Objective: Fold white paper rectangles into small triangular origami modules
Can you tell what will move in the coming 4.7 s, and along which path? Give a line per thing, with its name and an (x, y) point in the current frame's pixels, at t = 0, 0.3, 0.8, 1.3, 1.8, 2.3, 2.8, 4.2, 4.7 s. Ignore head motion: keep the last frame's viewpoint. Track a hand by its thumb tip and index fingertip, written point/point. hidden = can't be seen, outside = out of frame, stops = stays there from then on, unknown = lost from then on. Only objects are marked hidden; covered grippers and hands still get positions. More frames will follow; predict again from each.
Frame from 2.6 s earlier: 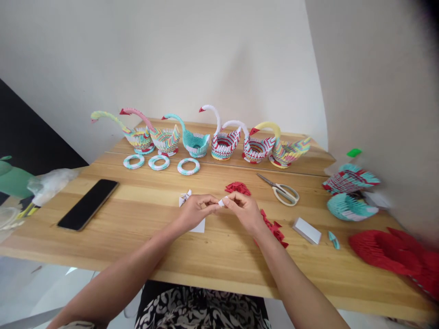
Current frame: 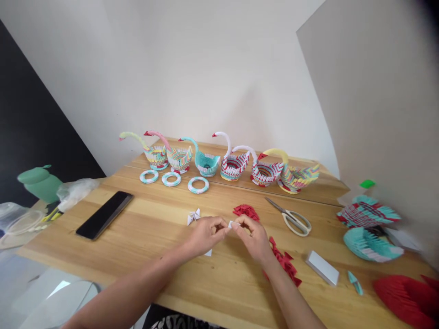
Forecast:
left hand: (228, 228)/(227, 234) (225, 229)/(225, 234) (226, 230)/(224, 236) (227, 232)/(226, 239) (226, 232)/(225, 239) (225, 223)/(222, 232) (227, 224)/(226, 230) (225, 223)/(229, 221) (224, 223)/(227, 217)
right hand: (233, 223)/(236, 231) (231, 225)/(232, 231) (232, 225)/(236, 235) (232, 226)/(233, 234) (232, 226)/(233, 233) (240, 220)/(232, 224) (233, 223)/(233, 230) (231, 223)/(230, 223) (231, 223)/(227, 220)

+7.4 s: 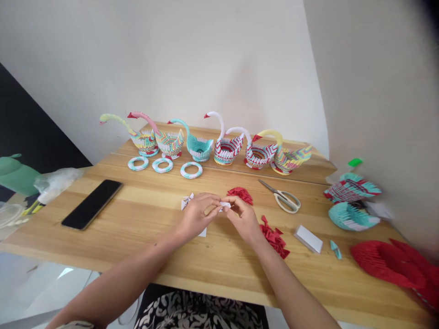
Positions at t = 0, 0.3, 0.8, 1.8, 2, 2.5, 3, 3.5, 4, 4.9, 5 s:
left hand: (220, 206)/(223, 208) (222, 210)/(228, 204) (216, 209)/(227, 200) (219, 206)/(223, 195) stops

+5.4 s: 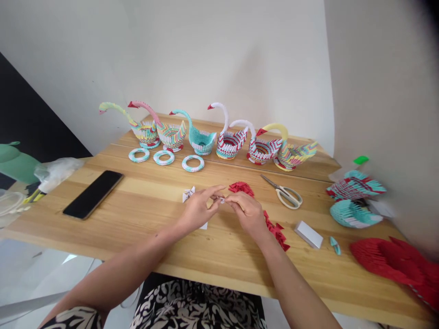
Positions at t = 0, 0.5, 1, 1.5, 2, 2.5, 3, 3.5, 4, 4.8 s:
left hand: (219, 200)/(226, 187) (219, 201)/(227, 186) (221, 202)/(226, 188) (222, 203)/(233, 194) (222, 199)/(224, 182) (224, 201)/(231, 195) (222, 194)/(222, 199) (224, 200)/(223, 200) (222, 197)/(222, 205) (219, 197)/(220, 202)
right hand: (231, 201)/(224, 203) (225, 200)/(225, 196) (227, 199)/(224, 197) (227, 198)/(227, 195) (231, 195)/(230, 193) (230, 199)/(229, 189) (223, 200)/(222, 191) (226, 198)/(224, 200) stops

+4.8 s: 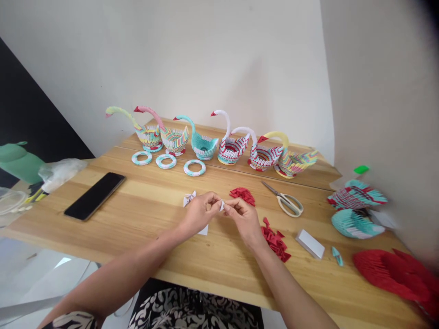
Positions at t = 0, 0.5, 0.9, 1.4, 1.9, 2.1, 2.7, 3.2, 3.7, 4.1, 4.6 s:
left hand: (221, 203)/(221, 207) (222, 203)/(221, 207) (223, 204)/(221, 206) (223, 201)/(220, 206) (221, 207)/(221, 211) (226, 207)/(225, 209) (225, 209)/(225, 212) (228, 209)/(229, 208) (225, 208)/(224, 214) (228, 206)/(226, 206) (228, 204)/(226, 205)
right hand: (224, 206)/(223, 207) (226, 205)/(226, 207) (226, 205)/(226, 207) (225, 205)/(226, 207) (224, 206)/(225, 208) (228, 203)/(229, 208) (227, 204)/(227, 207) (232, 201)/(231, 206) (233, 199)/(231, 204) (229, 204)/(230, 202) (232, 206)/(225, 207)

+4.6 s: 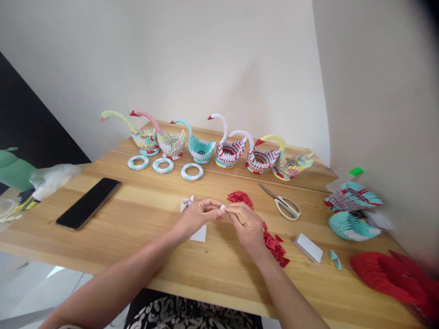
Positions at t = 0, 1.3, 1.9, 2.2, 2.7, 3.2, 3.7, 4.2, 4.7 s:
small folded white paper piece: (223, 208) (225, 211) (227, 213) (225, 210) (221, 210) (213, 197) (213, 198) (216, 202) (215, 203)
scissors with cream handles: (281, 203) (281, 203) (281, 203) (281, 203) (281, 203) (277, 201) (268, 210) (246, 237) (245, 234)
left hand: (225, 211)/(223, 211) (220, 212)/(223, 215) (226, 214)/(225, 215) (222, 210)/(222, 214) (221, 208)/(224, 212) (212, 195)/(215, 195) (212, 196)/(215, 199) stops
right hand: (229, 212)/(222, 212) (227, 212)/(226, 214) (231, 212)/(227, 217) (228, 213)/(225, 214) (226, 215)/(219, 209) (283, 206)/(276, 200) (271, 213)/(267, 203) (252, 242)/(245, 231) (250, 240)/(242, 228)

